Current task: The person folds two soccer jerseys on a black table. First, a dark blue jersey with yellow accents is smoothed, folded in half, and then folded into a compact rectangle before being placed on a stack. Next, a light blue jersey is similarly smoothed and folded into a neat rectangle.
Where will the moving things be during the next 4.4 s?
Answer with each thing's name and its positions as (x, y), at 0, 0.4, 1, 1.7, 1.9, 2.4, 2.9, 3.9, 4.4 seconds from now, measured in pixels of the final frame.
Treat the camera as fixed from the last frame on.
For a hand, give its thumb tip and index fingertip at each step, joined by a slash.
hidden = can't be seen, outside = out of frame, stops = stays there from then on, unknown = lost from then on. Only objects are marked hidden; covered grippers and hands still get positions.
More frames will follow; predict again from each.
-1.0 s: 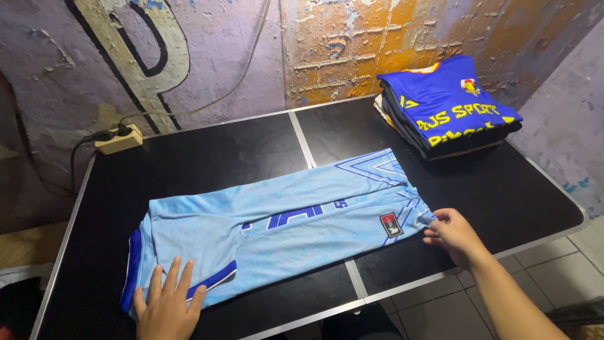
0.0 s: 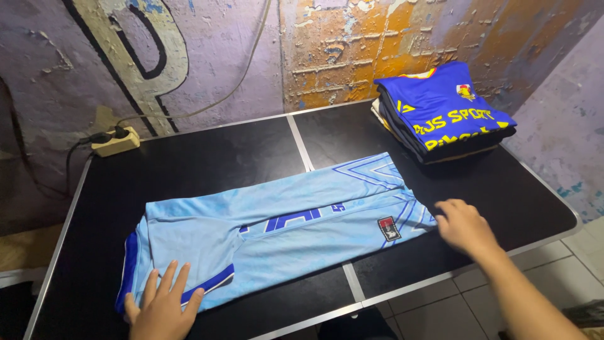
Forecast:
light blue soccer jersey: (276, 232) (275, 232) (291, 228) (283, 230) (279, 226) (271, 227) (271, 227) (289, 228) (289, 229)
left hand: (200, 288)/(187, 266) (203, 270)/(190, 248) (194, 266)/(174, 246) (210, 279)/(186, 255) (208, 277)/(178, 255) (155, 336)/(146, 326) outside (199, 217)/(185, 201) (196, 217)/(182, 200)
right hand: (440, 218)/(438, 205) (395, 210)/(392, 193) (368, 216)/(370, 193) (171, 227)/(159, 214) (157, 235)/(140, 215) (152, 255)/(133, 237) (148, 261)/(136, 243) (259, 200)/(257, 184) (351, 172)/(355, 156)

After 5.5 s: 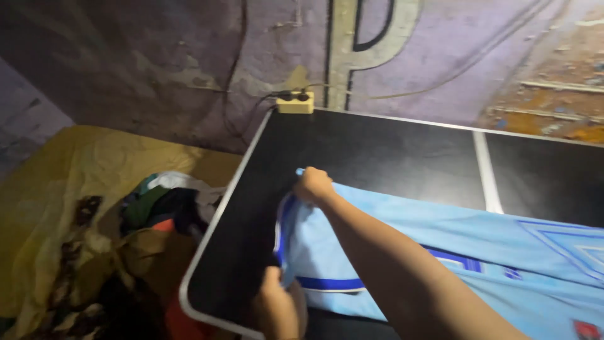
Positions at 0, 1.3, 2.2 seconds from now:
light blue soccer jersey: (439, 264) (500, 279) (503, 276)
left hand: (288, 281)/(290, 280) outside (434, 231)/(427, 204)
right hand: (300, 185)/(304, 187) (565, 226)/(565, 228) (527, 301)/(527, 266)

